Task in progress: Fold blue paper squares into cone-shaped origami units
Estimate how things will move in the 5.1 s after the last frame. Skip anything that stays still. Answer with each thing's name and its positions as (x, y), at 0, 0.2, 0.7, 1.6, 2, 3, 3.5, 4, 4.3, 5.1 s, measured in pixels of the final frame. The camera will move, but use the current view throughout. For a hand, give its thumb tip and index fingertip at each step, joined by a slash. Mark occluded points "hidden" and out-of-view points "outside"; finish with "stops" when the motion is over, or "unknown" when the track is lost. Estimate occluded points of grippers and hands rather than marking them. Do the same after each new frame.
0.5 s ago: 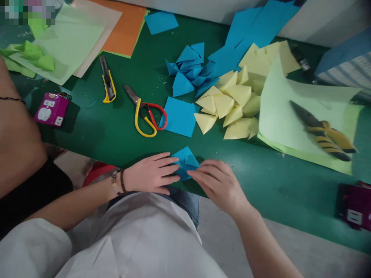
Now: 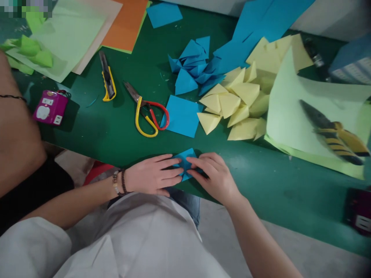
left hand: (171, 195)/(181, 179) (170, 194)/(186, 180) (170, 194)/(185, 181) (168, 196)/(185, 181) (170, 199)/(185, 181) (168, 199)/(184, 181) (170, 198)/(184, 181) (170, 199)/(187, 182) (172, 200)/(190, 172) (168, 200)/(185, 180)
right hand: (191, 167)/(186, 159) (191, 166)/(185, 158) (191, 167)/(184, 162) (192, 165)/(192, 155) (205, 186)/(201, 179) (193, 192)/(191, 187) (215, 188)/(214, 185) (204, 172)/(203, 174) (186, 182)/(183, 188) (199, 171)/(201, 166)

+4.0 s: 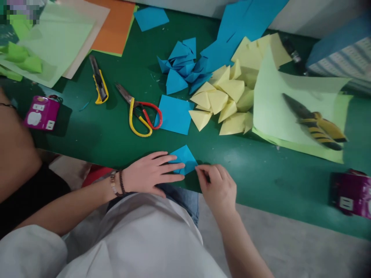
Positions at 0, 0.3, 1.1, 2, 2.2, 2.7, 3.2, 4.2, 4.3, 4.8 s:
folded blue origami paper: (184, 160) (185, 159) (183, 159) (184, 104) (186, 105) (187, 114) (190, 127) (201, 118) (194, 115) (190, 111)
left hand: (167, 196)/(183, 178) (170, 197)/(185, 168) (165, 198)/(181, 176) (179, 103)/(182, 86) (180, 108)/(183, 93) (180, 111)/(187, 97) (185, 114)/(187, 115) (196, 117)/(196, 112) (195, 111)/(192, 115) (179, 114)/(185, 101)
right hand: (199, 167)/(198, 170) (182, 178)/(180, 184) (194, 166)/(195, 162) (199, 109)/(212, 79) (187, 114)/(204, 81) (195, 109)/(202, 91) (195, 109)/(201, 96) (212, 100)/(213, 93) (207, 102)/(212, 92) (200, 112)/(202, 94)

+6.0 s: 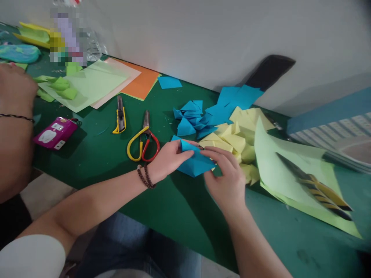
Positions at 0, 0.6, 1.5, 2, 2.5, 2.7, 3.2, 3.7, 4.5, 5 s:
folded blue origami paper: (197, 160) (198, 161) (198, 168) (200, 159) (204, 161) (201, 162) (201, 170) (199, 171) (194, 168) (197, 168)
left hand: (196, 152)/(201, 146) (202, 154)/(199, 148) (197, 157)/(199, 157) (197, 150)/(199, 134) (205, 166)/(210, 143) (198, 161)/(210, 143) (198, 167)/(208, 148) (191, 166)/(203, 148) (188, 160)/(200, 148) (189, 160)/(200, 151)
right hand: (209, 164)/(200, 153) (216, 164)/(208, 164) (208, 168)/(199, 167) (212, 163)/(206, 158) (210, 158)/(212, 156) (207, 158)/(210, 157) (205, 159)/(205, 157) (201, 160)/(205, 160) (198, 166)/(198, 161) (201, 161)/(205, 157)

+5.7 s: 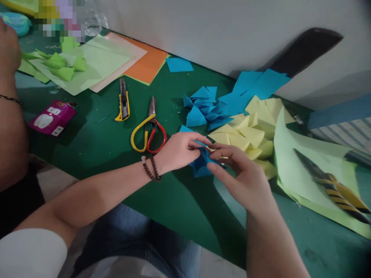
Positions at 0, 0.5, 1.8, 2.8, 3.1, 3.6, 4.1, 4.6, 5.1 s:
folded blue origami paper: (202, 161) (206, 161) (208, 154) (209, 158) (207, 161) (209, 162) (205, 159) (204, 166) (205, 166)
left hand: (196, 152)/(212, 146) (199, 152)/(210, 151) (196, 145)/(203, 141) (199, 150)/(205, 147) (203, 153)/(204, 149) (201, 153)/(208, 149) (200, 149)/(205, 148) (200, 156)/(208, 150) (203, 152)/(212, 149)
right hand: (209, 161)/(210, 159) (211, 158)/(213, 151) (205, 160)/(223, 136) (217, 152)/(212, 148) (214, 155)/(216, 139) (220, 158)/(209, 153) (212, 155)/(210, 148) (209, 156)/(208, 155) (212, 157)/(208, 157)

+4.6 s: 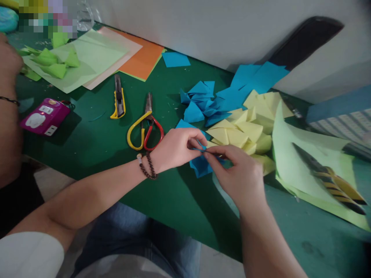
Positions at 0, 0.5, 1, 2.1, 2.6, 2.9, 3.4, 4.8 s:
folded blue origami paper: (202, 163) (203, 163) (203, 158) (214, 157) (210, 154) (205, 157) (201, 151) (217, 142)
left hand: (198, 153)/(205, 147) (200, 148)/(210, 145) (201, 146)/(200, 149) (215, 132)/(217, 145) (208, 148)/(212, 149) (199, 147)/(206, 149) (197, 147)/(205, 143) (217, 147)/(215, 123)
right hand: (207, 152)/(205, 152) (210, 153)/(206, 153) (216, 150)/(213, 152) (222, 146)/(221, 148) (220, 147)/(222, 146) (213, 148)/(213, 141) (209, 154)/(210, 149) (230, 149)/(235, 149)

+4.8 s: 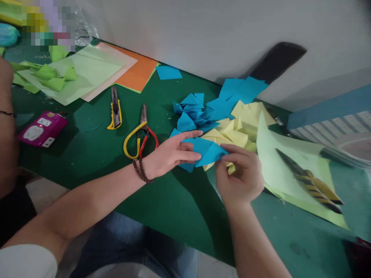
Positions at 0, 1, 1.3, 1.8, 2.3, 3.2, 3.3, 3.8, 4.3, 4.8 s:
folded blue origami paper: (206, 151) (195, 152) (188, 126) stops
blue paper square: (184, 157) (184, 157) (184, 157) (179, 150) (188, 156) (183, 211) (183, 212) (183, 201) (182, 198) (181, 198)
left hand: (205, 157)/(204, 133) (194, 141)/(197, 132) (169, 117)/(170, 113) (173, 134)/(176, 125) (173, 116)/(179, 113) (166, 222)/(172, 225) (167, 220)/(171, 224) (169, 210)/(171, 207) (170, 200)/(178, 195) (169, 201)/(179, 194)
right hand: (218, 158)/(221, 158) (199, 156)/(198, 144) (191, 120)/(198, 116) (191, 170)/(190, 158) (204, 171)/(195, 166) (193, 242)/(189, 227) (202, 232)/(198, 218) (202, 216)/(197, 204) (198, 205)/(189, 194) (197, 204)/(187, 194)

